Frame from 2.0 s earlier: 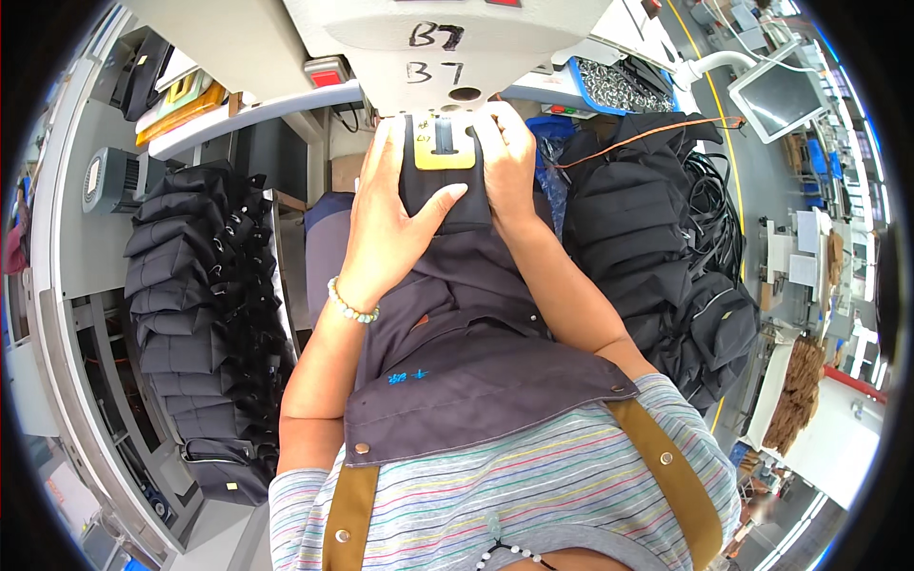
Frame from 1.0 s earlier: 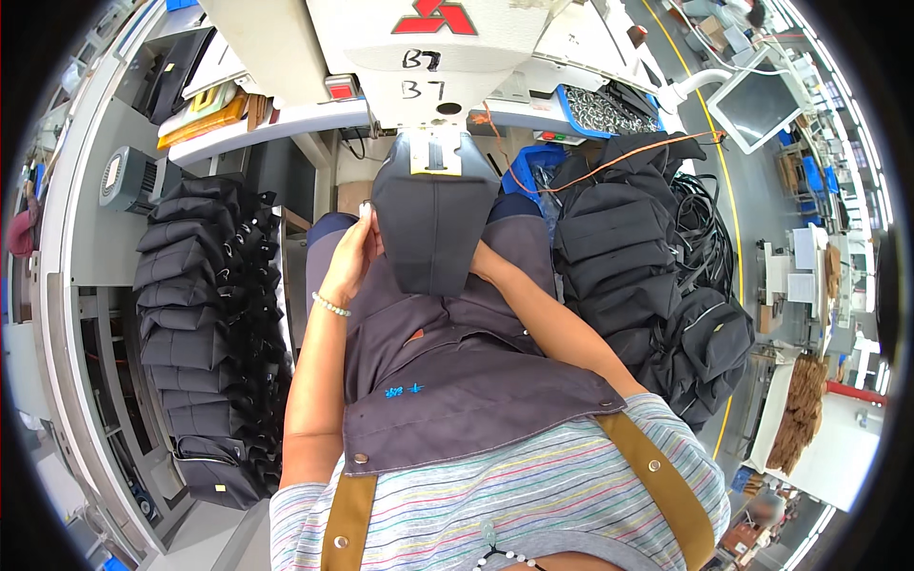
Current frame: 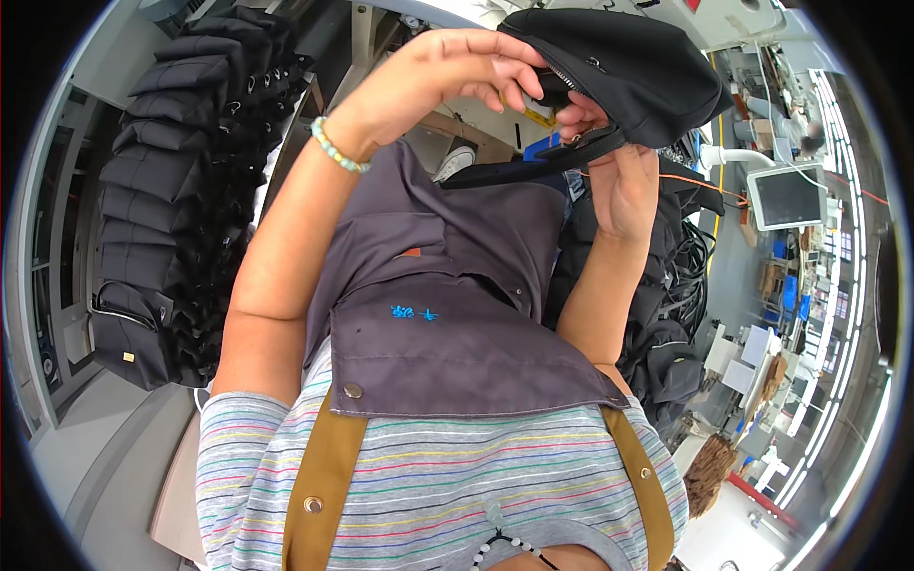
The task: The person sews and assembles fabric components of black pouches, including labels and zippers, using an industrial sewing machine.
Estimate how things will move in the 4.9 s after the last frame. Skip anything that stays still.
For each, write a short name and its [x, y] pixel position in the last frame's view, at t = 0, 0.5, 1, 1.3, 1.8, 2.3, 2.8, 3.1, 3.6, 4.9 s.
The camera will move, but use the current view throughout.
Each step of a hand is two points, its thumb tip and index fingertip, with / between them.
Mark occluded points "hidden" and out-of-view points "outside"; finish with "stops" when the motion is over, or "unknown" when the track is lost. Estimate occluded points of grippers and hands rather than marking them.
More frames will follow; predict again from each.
black zippered pouch with strap: [621, 74] [618, 73] [603, 85] [490, 135] [532, 110] [554, 110] [548, 115] [540, 114] stops
left hand: [507, 62]/[543, 67] [501, 62]/[510, 33] [490, 68]/[487, 39] [413, 48]/[421, 34] [517, 130]/[528, 107] [545, 122]/[552, 85] [523, 120]/[545, 92] [521, 106]/[540, 69] [521, 115]/[532, 71] [524, 108]/[533, 64]
right hand: [617, 122]/[583, 95] [612, 126]/[594, 103] [582, 145]/[559, 123] [564, 148]/[551, 141] [543, 131]/[576, 97] [598, 64]/[608, 49] [576, 59]/[586, 50] [558, 87]/[569, 85] [576, 85]/[583, 80] [586, 69]/[590, 74]

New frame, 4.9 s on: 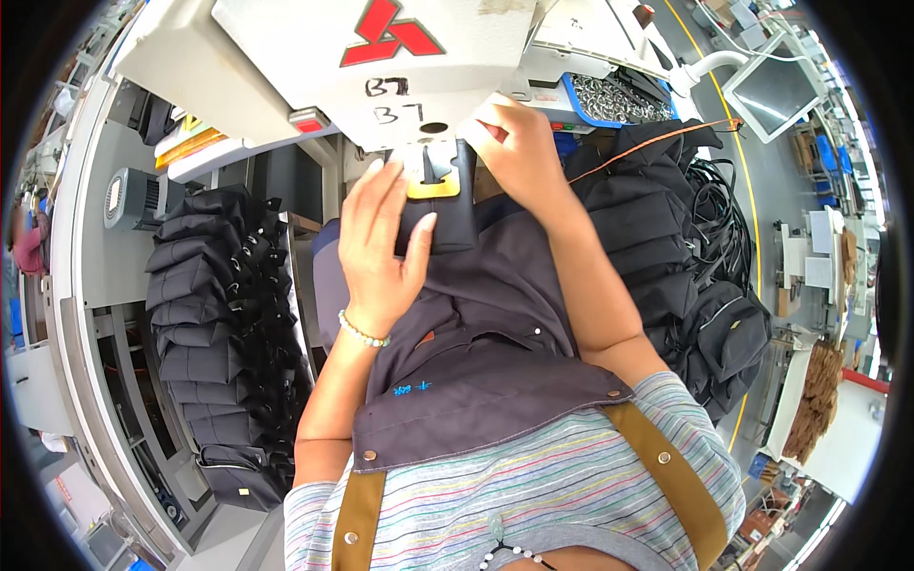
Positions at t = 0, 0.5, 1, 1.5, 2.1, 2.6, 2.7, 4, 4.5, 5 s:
black zippered pouch with strap: [443, 220] [454, 217] [451, 219] [452, 218] [466, 193] [468, 214] [464, 216] [456, 220] [461, 224] [453, 210]
left hand: [431, 218]/[410, 174] [444, 229]/[438, 188] [435, 224]/[429, 179] [428, 214]/[434, 174] [455, 217]/[455, 176] [454, 210]/[447, 181] [450, 210]/[443, 181] [435, 216]/[438, 187] [442, 223]/[440, 193] [430, 210]/[431, 182]
right hand: [474, 122]/[483, 122] [446, 136]/[448, 126] [441, 132]/[445, 133] [441, 126]/[449, 135] [444, 130]/[447, 137] [450, 137]/[464, 132] [450, 135]/[463, 131] [447, 148]/[439, 133] [451, 153]/[444, 136] [450, 140]/[443, 124]

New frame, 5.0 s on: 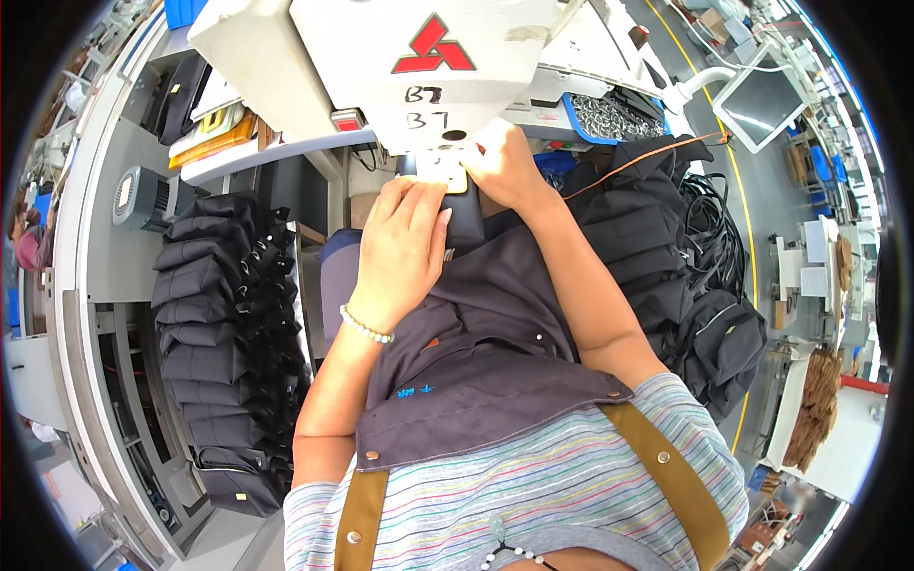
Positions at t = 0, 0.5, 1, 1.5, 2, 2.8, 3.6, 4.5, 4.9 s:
black zippered pouch with strap: [460, 217] [436, 199] [438, 203] [445, 213] [445, 218] [414, 190] [437, 200] [431, 217] [438, 267]
left hand: [441, 214]/[443, 188] [401, 190]/[401, 172] [403, 183]/[415, 162] [462, 223]/[457, 183] [454, 236]/[454, 195] [475, 216]/[480, 184] [367, 157]/[379, 155] [387, 152]/[394, 144] [396, 214]/[391, 219]
right hand: [458, 151]/[452, 137] [450, 136]/[442, 123] [454, 132]/[445, 128] [456, 155]/[446, 144] [459, 156]/[455, 152] [461, 148]/[453, 144] [482, 126]/[473, 124] [477, 138]/[465, 142] [473, 217]/[475, 217]

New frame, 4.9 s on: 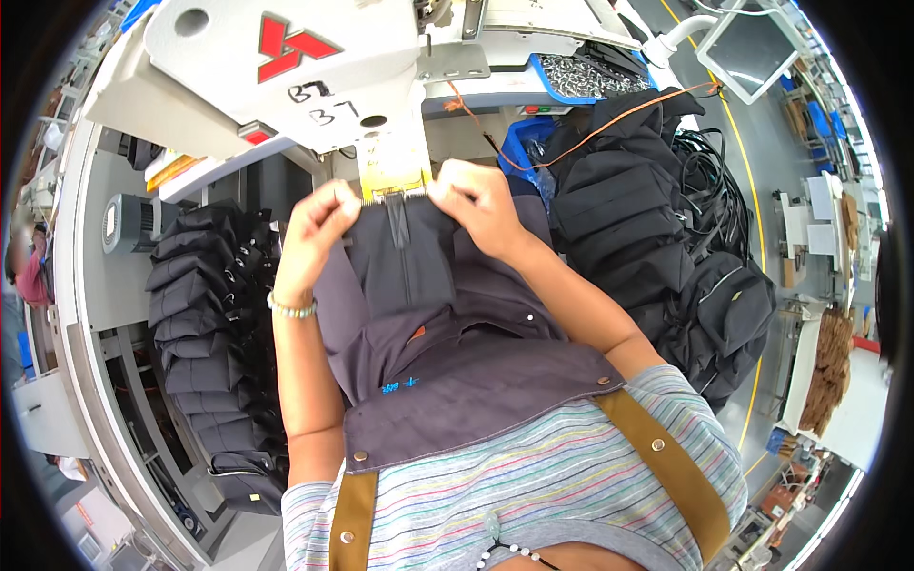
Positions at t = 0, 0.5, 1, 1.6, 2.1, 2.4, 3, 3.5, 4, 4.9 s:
black zippered pouch with strap: [401, 257] [380, 282] [377, 284] [365, 288] [363, 289] [366, 289] [339, 320] [352, 347] [312, 369] [328, 359]
thread snips on orange cord: hidden hidden hidden [475, 210] [391, 259] [381, 257] hidden hidden hidden hidden
left hand: [352, 207]/[349, 212] [362, 280]/[352, 264] [359, 280]/[344, 260] [351, 267]/[349, 257] [346, 268]/[348, 255] [348, 266]/[348, 252] [322, 308]/[310, 302] [349, 418]/[320, 387] [343, 435]/[311, 413] [379, 424]/[362, 408]
right hand: [431, 199]/[436, 199] [452, 99]/[437, 78] [470, 92]/[467, 75] [457, 187]/[441, 175] [350, 227]/[337, 235] [332, 224]/[326, 242] [438, 87]/[435, 74] [413, 258]/[389, 255] [403, 243]/[399, 244] [353, 208]/[331, 201]

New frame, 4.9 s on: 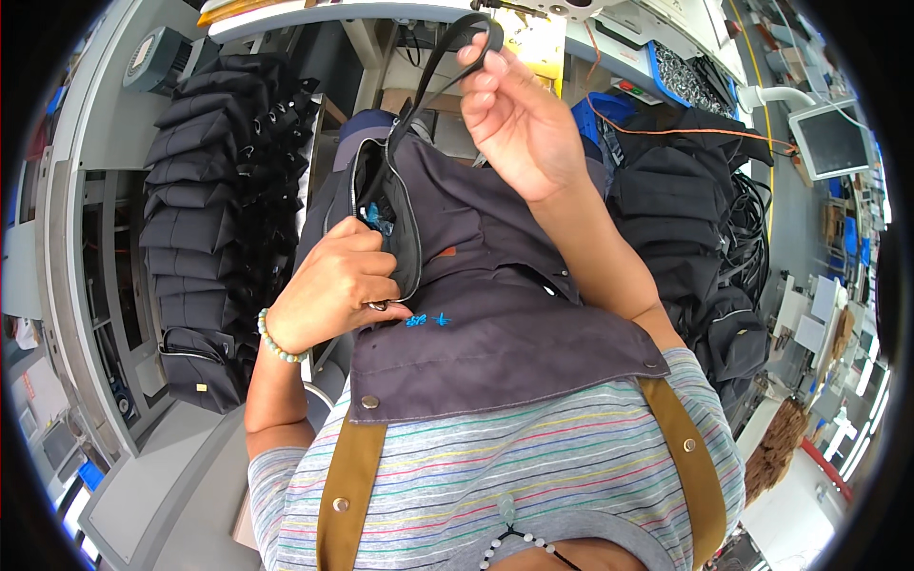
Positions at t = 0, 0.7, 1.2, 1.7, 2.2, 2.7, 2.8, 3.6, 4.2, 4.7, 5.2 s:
black zippered pouch with strap: [380, 221] [408, 216] [386, 238] [332, 249] [244, 275] [199, 364] [199, 360] [213, 381] [233, 390] [248, 408] [194, 382]
left hand: [398, 326]/[386, 300] [420, 327]/[386, 293] [374, 293]/[331, 301] [254, 207]/[243, 190] [216, 294]/[178, 295] [185, 377]/[171, 394] [183, 374]/[170, 388] [207, 344]/[182, 351] [182, 386]/[187, 392] [234, 420]/[231, 417] [186, 402]/[196, 401]
right hand: [508, 61]/[487, 43] [382, 309]/[379, 301] [424, 217]/[382, 164] [389, 218]/[376, 193] [303, 264]/[280, 236] [352, 231]/[311, 193] [358, 236]/[317, 203] unknown

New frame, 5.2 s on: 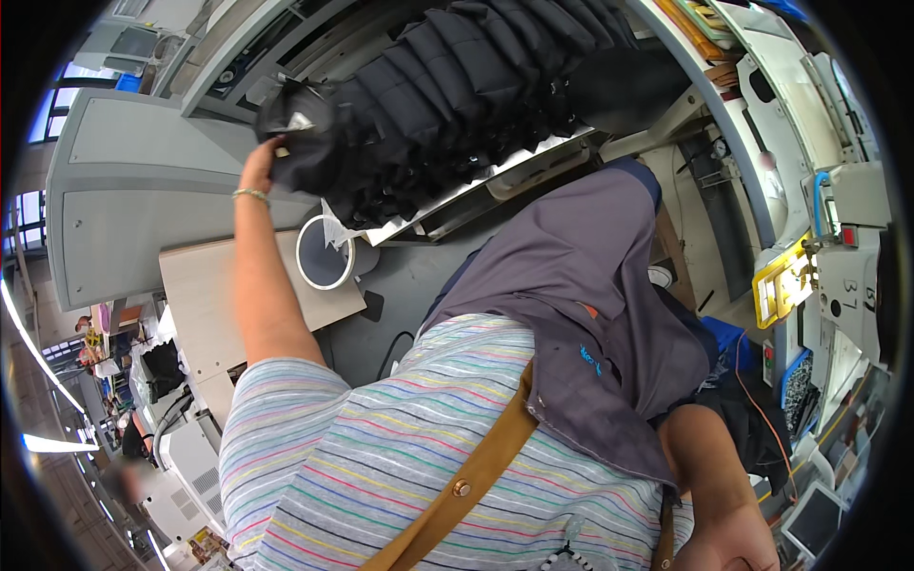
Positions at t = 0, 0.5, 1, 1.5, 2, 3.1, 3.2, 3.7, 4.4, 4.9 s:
black zippered pouch with strap: [304, 136] [325, 145] [331, 136] [321, 145] [327, 150] [335, 152] [334, 153] [338, 149] [336, 139] [328, 144]
left hand: [280, 138]/[286, 148] [322, 130]/[285, 128] [326, 126]/[282, 121] [278, 135]/[298, 139] [306, 150]/[300, 142] [308, 153]/[297, 147] [310, 153]/[291, 148] [311, 146]/[283, 129] [320, 131]/[283, 123] [373, 131]/[366, 120]

